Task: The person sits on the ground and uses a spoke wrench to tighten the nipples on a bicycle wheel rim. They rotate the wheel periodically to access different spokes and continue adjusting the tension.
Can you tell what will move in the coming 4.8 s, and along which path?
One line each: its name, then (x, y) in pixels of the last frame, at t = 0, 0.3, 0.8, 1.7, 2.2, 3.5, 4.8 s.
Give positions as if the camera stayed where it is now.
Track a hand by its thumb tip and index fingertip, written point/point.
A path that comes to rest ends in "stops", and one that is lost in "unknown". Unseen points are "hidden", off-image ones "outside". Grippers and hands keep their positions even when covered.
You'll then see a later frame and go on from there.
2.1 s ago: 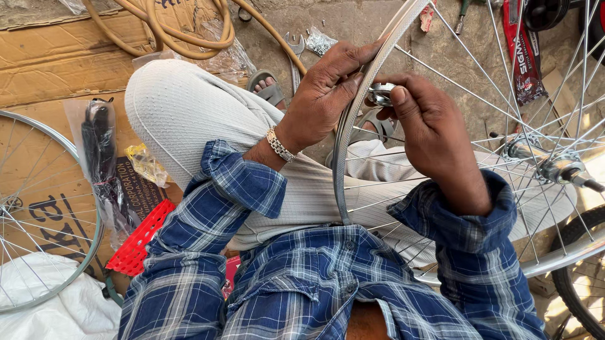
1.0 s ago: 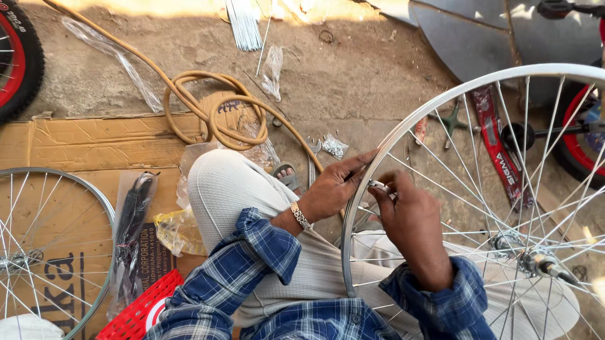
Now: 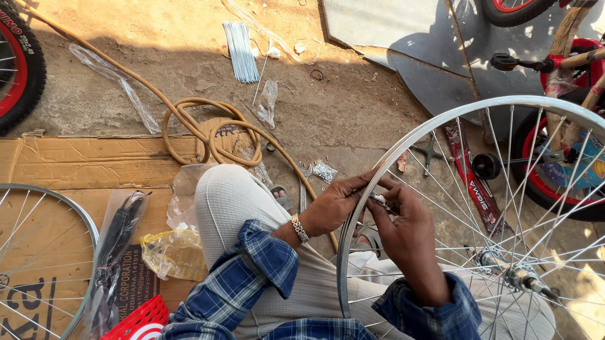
round metal spoke wrench: (380, 200) (375, 191) (382, 194) (385, 215) (377, 199) (367, 202) (400, 179)
left hand: (364, 198)/(382, 171) (371, 183)/(388, 161) (370, 193)/(387, 165) (360, 201)/(376, 204) (352, 183)/(364, 187) (357, 186)/(370, 172) (361, 182)/(370, 173)
right hand: (371, 200)/(384, 202) (377, 192)/(380, 199) (371, 206)/(382, 209) (382, 219)/(388, 215) (379, 193)/(377, 192) (370, 204)/(377, 206) (393, 184)/(401, 177)

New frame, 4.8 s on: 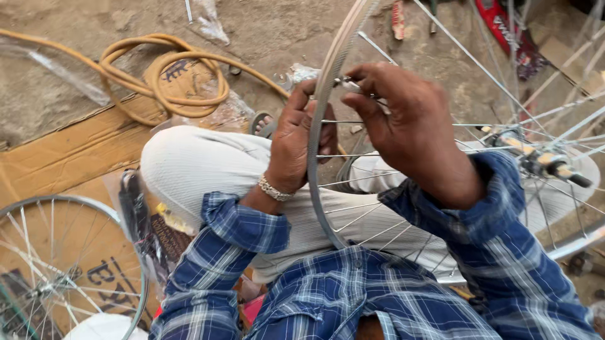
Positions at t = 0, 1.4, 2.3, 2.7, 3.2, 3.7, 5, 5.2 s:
large silver spoked bicycle wheel: (518, 147) (501, 156) (501, 156) (503, 154) (508, 155) (509, 159) (499, 152) (501, 151)
round metal spoke wrench: (354, 86) (337, 114) (337, 115) (341, 119) (344, 115) (341, 119) (338, 143) (336, 142)
left hand: (313, 104)/(327, 84) (320, 105)/(326, 111) (316, 103)/(320, 112) (314, 105)/(317, 114) (320, 106)/(322, 114) (321, 107)/(322, 115) (319, 103)/(323, 109) (318, 103)/(322, 109)
right hand: (346, 98)/(355, 82) (350, 112)/(339, 97) (335, 136)/(347, 127) (339, 120)/(352, 103) (336, 123)/(340, 97) (334, 132)/(349, 113) (337, 127)/(345, 128) (337, 124)/(343, 129)

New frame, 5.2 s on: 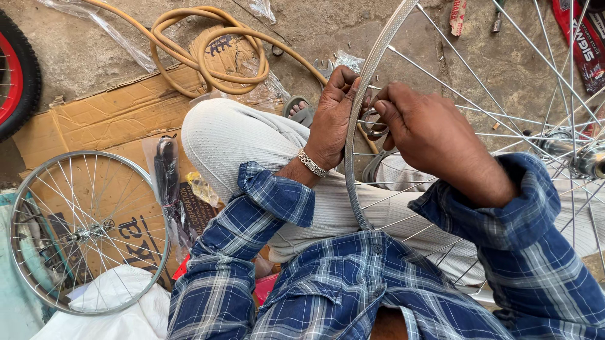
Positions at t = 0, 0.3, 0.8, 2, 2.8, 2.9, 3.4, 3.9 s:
large silver spoked bicycle wheel: (558, 147) (555, 147) (556, 150) (559, 152) (584, 160) (582, 157) (579, 147) (566, 147)
round metal spoke wrench: (374, 123) (375, 121) (375, 122) (370, 126) (411, 104) (416, 95) (400, 79) (400, 73)
left hand: (359, 81)/(361, 87) (359, 79)/(363, 87) (362, 79)/(367, 84) (357, 84)/(361, 91) (383, 106)/(391, 100) (383, 100)/(390, 94) (368, 88)/(375, 84) (368, 87)/(377, 84)
right hand: (378, 103)/(383, 110) (379, 103)/(386, 109) (377, 133)/(383, 127) (368, 142)/(375, 138) (407, 99)/(419, 82) (422, 78)/(429, 73) (391, 93)/(409, 81) (402, 66)/(414, 70)

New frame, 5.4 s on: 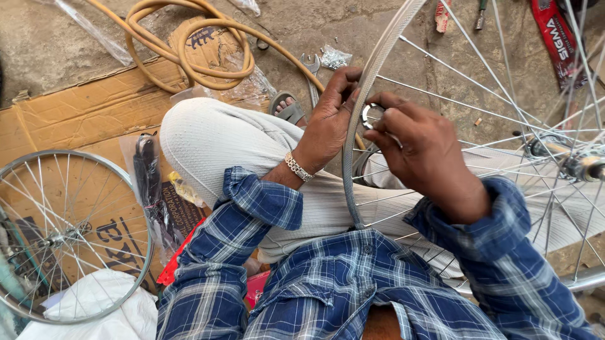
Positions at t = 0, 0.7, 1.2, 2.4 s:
large silver spoked bicycle wheel: (550, 153) (557, 140) (547, 139) (556, 150)
round metal spoke wrench: (373, 116) (443, 62) (384, 100) (405, 87)
left hand: (361, 91)/(369, 76) (367, 111)/(355, 88) (359, 97)/(357, 88) (387, 85)/(379, 78)
right hand: (366, 134)/(387, 134) (420, 80)/(444, 80) (389, 84)/(389, 88) (410, 79)/(418, 83)

